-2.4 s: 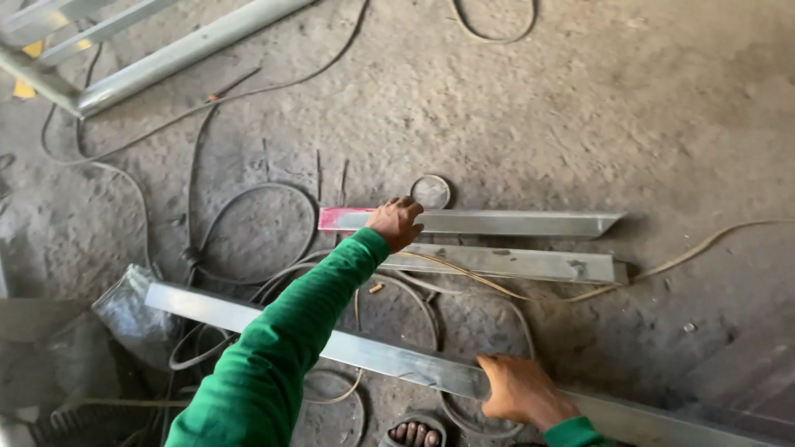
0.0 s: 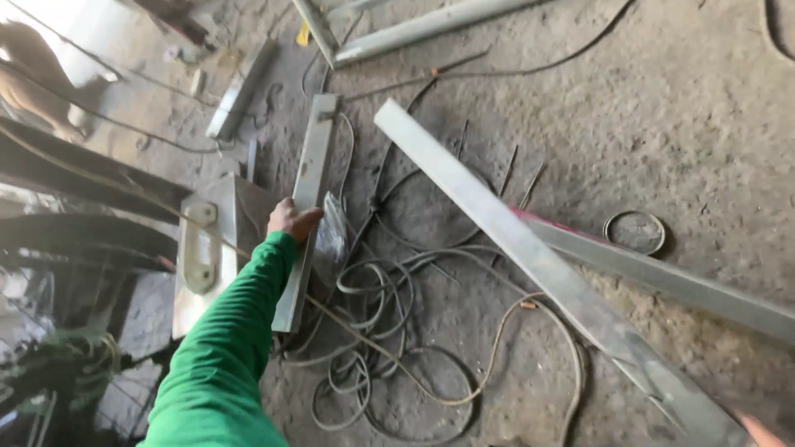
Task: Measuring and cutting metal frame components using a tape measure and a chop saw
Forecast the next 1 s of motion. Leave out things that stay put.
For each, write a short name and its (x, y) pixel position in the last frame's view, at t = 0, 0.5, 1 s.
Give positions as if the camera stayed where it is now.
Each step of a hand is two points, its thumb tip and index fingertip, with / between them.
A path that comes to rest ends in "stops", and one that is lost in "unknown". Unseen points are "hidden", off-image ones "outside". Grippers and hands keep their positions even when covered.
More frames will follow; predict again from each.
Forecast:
short grey square tube: (306, 205) (382, 220) (425, 224)
left hand: (323, 212)/(301, 206) (366, 262)/(338, 238) (550, 387)/(559, 363)

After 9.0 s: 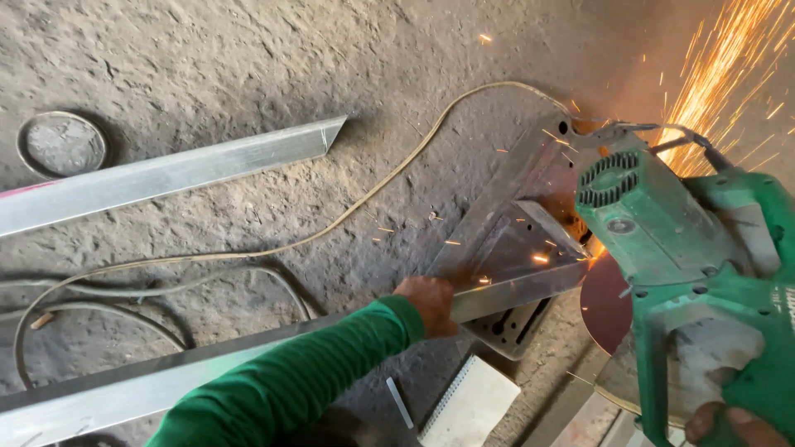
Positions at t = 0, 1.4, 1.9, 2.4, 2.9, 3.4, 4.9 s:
long galvanized square tube: (242, 355) (258, 351) (257, 350) (250, 351) (254, 349) (252, 348) (234, 358)
green Makita chop saw: hidden (706, 291) (702, 288) (697, 289) (698, 284) (695, 281) (682, 286)

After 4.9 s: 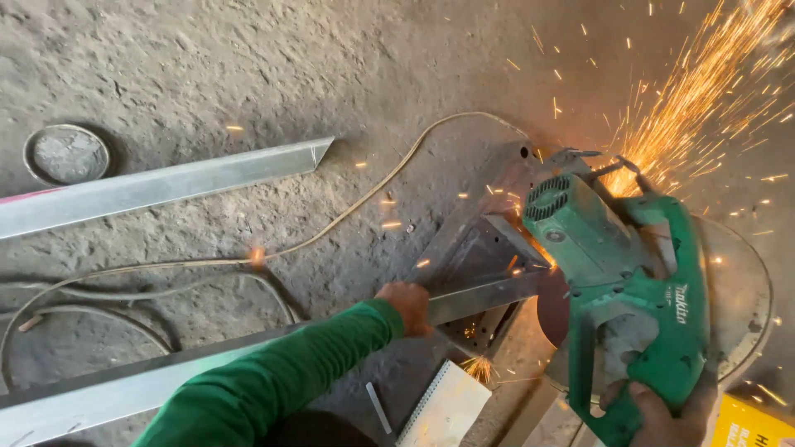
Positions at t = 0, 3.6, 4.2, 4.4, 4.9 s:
long galvanized square tube: (224, 355) (447, 299) (147, 384) (149, 386) (139, 384)
left hand: (433, 331)/(415, 312) (419, 327)/(404, 297) (429, 328)/(413, 306) stops
right hand: (634, 379)/(708, 361) (595, 383)/(637, 359) (588, 387)/(644, 359) (592, 386)/(645, 363) (585, 383)/(635, 359)

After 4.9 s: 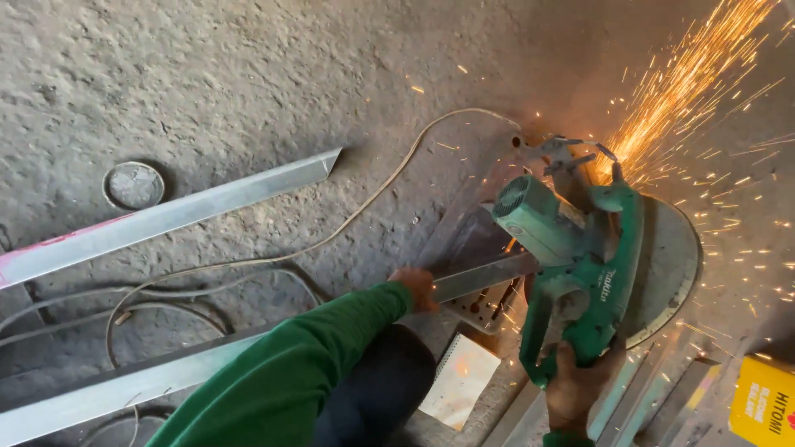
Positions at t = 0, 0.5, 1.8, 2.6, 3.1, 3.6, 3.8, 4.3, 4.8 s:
long galvanized square tube: (211, 363) (216, 358) (454, 283) stops
green Makita chop saw: (584, 252) (585, 258) (581, 264) (588, 270) (585, 268) (589, 269) (585, 267) (590, 271) (564, 269)
right hand: (565, 344)/(608, 323) (563, 343)/(606, 323) (550, 338)/(595, 326) (555, 343)/(599, 330) (552, 344)/(597, 331) (555, 345)/(600, 330) (550, 346)/(594, 328) (555, 346)/(594, 325) (520, 340)/(559, 327)

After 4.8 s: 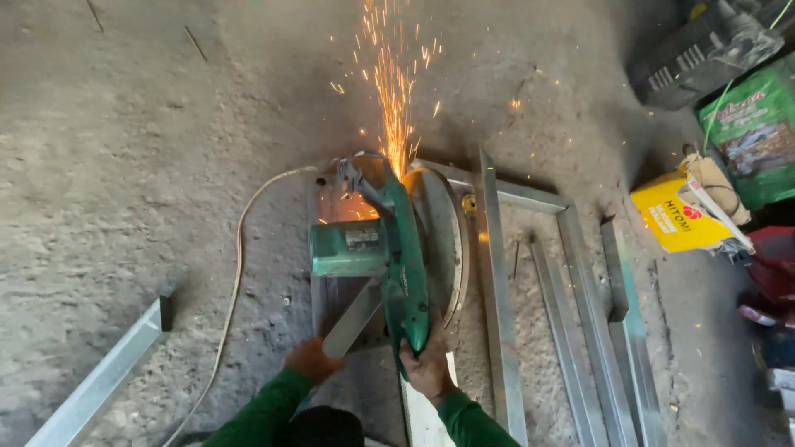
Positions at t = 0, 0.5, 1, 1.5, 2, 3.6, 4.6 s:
long galvanized square tube: (344, 332) (344, 330) (342, 335) (301, 389) (299, 411) (347, 344) (339, 339)
green Makita chop saw: (395, 255) (406, 221) (430, 173) (442, 192) (448, 226) (430, 188) hidden
left hand: (344, 363)/(325, 348) (344, 364)/(320, 347) (345, 368)/(324, 351) (328, 383)/(314, 366) (343, 379)/(328, 363) (359, 367)/(324, 350) (342, 369)/(326, 363)
right hand: (405, 337)/(428, 300) (437, 267)/(451, 221) (445, 123)/(453, 131) (450, 129)/(455, 136) (453, 193)/(453, 182) (460, 152)/(448, 155) unknown

